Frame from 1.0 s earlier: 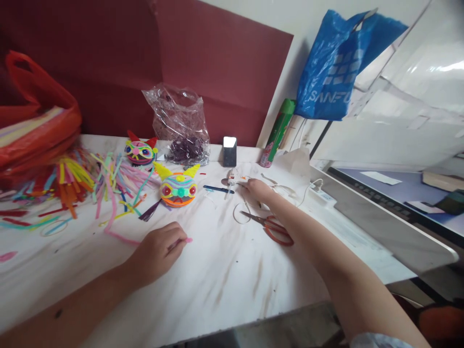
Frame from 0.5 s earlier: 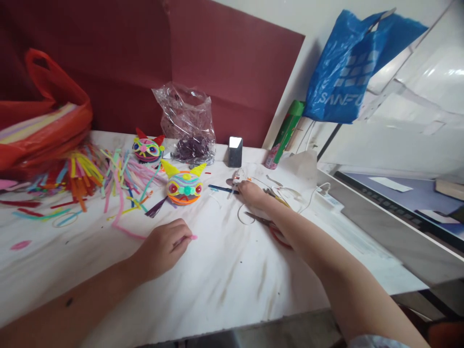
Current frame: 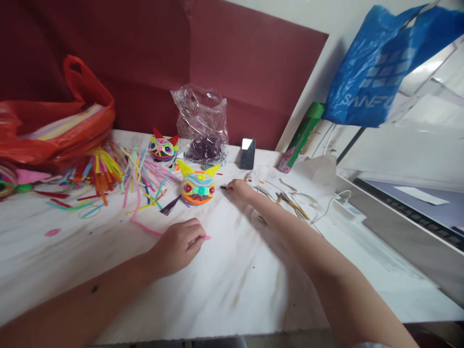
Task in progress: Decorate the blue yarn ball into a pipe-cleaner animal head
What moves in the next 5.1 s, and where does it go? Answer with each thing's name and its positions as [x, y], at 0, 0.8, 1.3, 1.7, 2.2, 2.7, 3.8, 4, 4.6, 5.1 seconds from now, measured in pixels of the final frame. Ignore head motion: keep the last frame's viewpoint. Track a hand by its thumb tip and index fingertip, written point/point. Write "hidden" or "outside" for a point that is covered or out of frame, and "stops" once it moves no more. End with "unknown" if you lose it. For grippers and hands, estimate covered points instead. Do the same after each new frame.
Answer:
pink pipe cleaner: [154, 233] [149, 232] [135, 228] [136, 230] [142, 240] [149, 236] [150, 241] [148, 238] [148, 234] [149, 229]
left hand: [201, 236]/[203, 243] [199, 233]/[202, 241] [187, 213]/[186, 221] [191, 217]/[190, 221] [193, 228]/[189, 236] [196, 227]/[190, 235] [198, 237]/[194, 242] [196, 232]/[193, 240] [195, 227]/[192, 234] [194, 228]/[191, 236]
right hand: [226, 192]/[226, 189] [223, 172]/[225, 168] [217, 171]/[213, 174] [192, 215]/[193, 219] [199, 228]/[200, 237] [198, 227]/[199, 234] [201, 235]/[201, 243] [198, 232]/[199, 238] [195, 226]/[199, 233] [196, 227]/[197, 234]

